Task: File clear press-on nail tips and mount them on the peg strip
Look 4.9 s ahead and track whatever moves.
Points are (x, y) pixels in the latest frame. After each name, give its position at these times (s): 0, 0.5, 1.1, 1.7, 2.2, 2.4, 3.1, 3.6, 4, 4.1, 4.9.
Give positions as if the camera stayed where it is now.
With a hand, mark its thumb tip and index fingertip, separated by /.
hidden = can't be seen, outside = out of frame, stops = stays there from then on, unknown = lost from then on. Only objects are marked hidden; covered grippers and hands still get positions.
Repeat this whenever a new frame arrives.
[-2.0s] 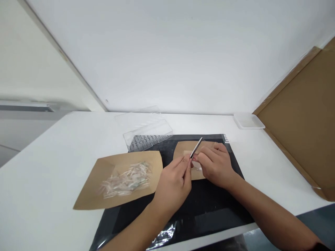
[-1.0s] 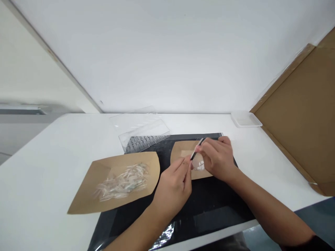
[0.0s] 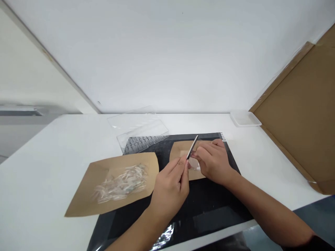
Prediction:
clear press-on nail tip: (192, 155) (198, 147) (197, 149) (193, 146) (192, 147) (194, 148) (191, 152) (191, 152) (199, 152) (200, 152) (197, 155)
left hand: (188, 164)/(195, 167) (188, 163)/(196, 160) (188, 164)/(195, 159) (186, 164)/(193, 156) (185, 163)/(193, 154) (186, 163)/(193, 152) (186, 162)/(194, 152) (186, 162)/(194, 153) (184, 160)/(190, 153) (185, 161)/(191, 153) (186, 160)/(187, 145)
right hand: (197, 147)/(200, 155) (200, 145)/(203, 153) (200, 146)/(203, 154) (195, 147)/(199, 156) (195, 146)/(199, 156) (196, 147)/(199, 156) (196, 144)/(198, 153) (195, 145)/(198, 154) (201, 148)/(202, 153) (202, 150)/(203, 153) (199, 154)/(202, 157)

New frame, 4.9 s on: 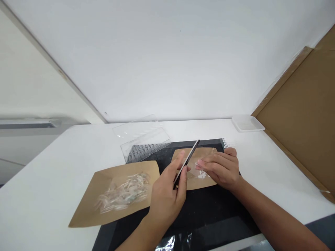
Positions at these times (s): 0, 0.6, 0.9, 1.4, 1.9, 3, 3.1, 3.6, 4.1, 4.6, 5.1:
black nail file: (187, 162) (187, 164) (188, 163) (190, 163) (190, 164) (192, 161) (192, 161) (189, 159) (188, 158) (190, 159) (194, 162)
left hand: (186, 169)/(187, 154) (191, 173)/(195, 167) (195, 172)/(197, 170) (195, 173)/(197, 172) (195, 173)/(197, 173) (190, 174)/(195, 172) (190, 174)/(195, 173) (189, 172)/(192, 171) (190, 169)/(191, 169) (190, 172)/(193, 169) (192, 176)/(195, 171)
right hand: (198, 164)/(201, 167) (197, 168)/(197, 169) (198, 169)/(198, 170) (195, 173)/(199, 169) (193, 175)/(196, 167) (196, 170)/(198, 171) (197, 169)/(199, 172) (205, 158)/(206, 167) (201, 166)/(207, 170) (194, 170)/(193, 168) (199, 170)/(198, 171)

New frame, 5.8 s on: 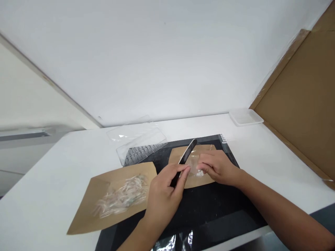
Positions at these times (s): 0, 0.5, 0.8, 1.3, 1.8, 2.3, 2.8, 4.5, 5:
black nail file: (184, 160) (183, 160) (183, 160) (177, 155) (183, 162) (184, 158) stops
clear press-on nail tip: (190, 167) (192, 169) (191, 168) (200, 157) (197, 158) (207, 145) (237, 139) (242, 138) (242, 139)
left hand: (187, 170)/(190, 169) (192, 170)/(194, 171) (188, 168)/(193, 168) (174, 163)/(173, 149) (180, 167)/(182, 162) (183, 167)/(183, 164) (185, 169)/(184, 168) (184, 176)/(191, 158) (147, 199)/(158, 183)
right hand: (197, 166)/(203, 171) (191, 176)/(187, 166) (192, 174)/(190, 164) (197, 165)/(200, 153) (197, 164)/(198, 153) (207, 151)/(207, 143) (236, 143)/(237, 138) (242, 140)/(242, 137) (242, 141)/(243, 139)

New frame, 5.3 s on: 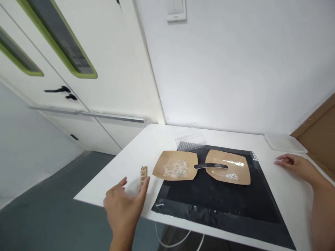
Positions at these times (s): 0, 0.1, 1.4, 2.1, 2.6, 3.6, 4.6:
clear press-on nail tip: hidden hidden (262, 154) (254, 156) (228, 178) (230, 172) (232, 171)
wooden strip with metal pegs: (143, 178) (142, 180) (217, 187) (236, 192) (225, 181) (232, 182) (232, 181)

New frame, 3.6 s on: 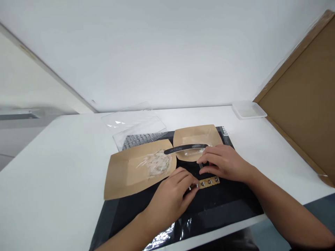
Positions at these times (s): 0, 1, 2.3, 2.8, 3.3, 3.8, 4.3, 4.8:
clear press-on nail tip: (200, 167) (203, 163) (204, 163) (205, 162) (198, 176) (191, 187) stops
left hand: (197, 186)/(199, 187) (197, 185)/(201, 187) (193, 186)/(195, 185) (190, 186)/(194, 184) (188, 187)/(191, 187) (187, 188)/(192, 194) stops
right hand: (200, 172)/(200, 164) (202, 169)/(203, 159) (203, 168)/(203, 159) (203, 167)/(204, 159) (197, 186)/(197, 173) (188, 199)/(190, 185) (186, 198)/(191, 185) (186, 193)/(192, 185)

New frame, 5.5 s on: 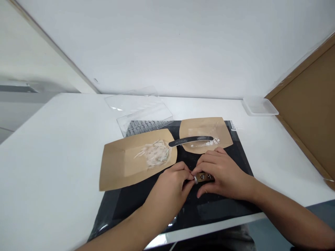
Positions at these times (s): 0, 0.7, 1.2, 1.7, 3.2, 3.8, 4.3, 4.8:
large paper tray of clear nail tips: (139, 158) (139, 158) (139, 158) (139, 158) (139, 158) (139, 158) (145, 153) (148, 151)
left hand: (191, 180)/(195, 186) (190, 180)/(195, 187) (188, 179)/(192, 188) (188, 178)/(192, 189) (190, 178)/(194, 184) (186, 181)/(185, 188) (129, 152)/(128, 154) (138, 155)/(136, 156)
right hand: (193, 197)/(195, 175) (196, 181)/(202, 183) (196, 180)/(204, 187) (195, 182)/(201, 188) (220, 152)/(204, 150) (225, 138)/(224, 120) (222, 141)/(219, 127) (225, 142)/(220, 129)

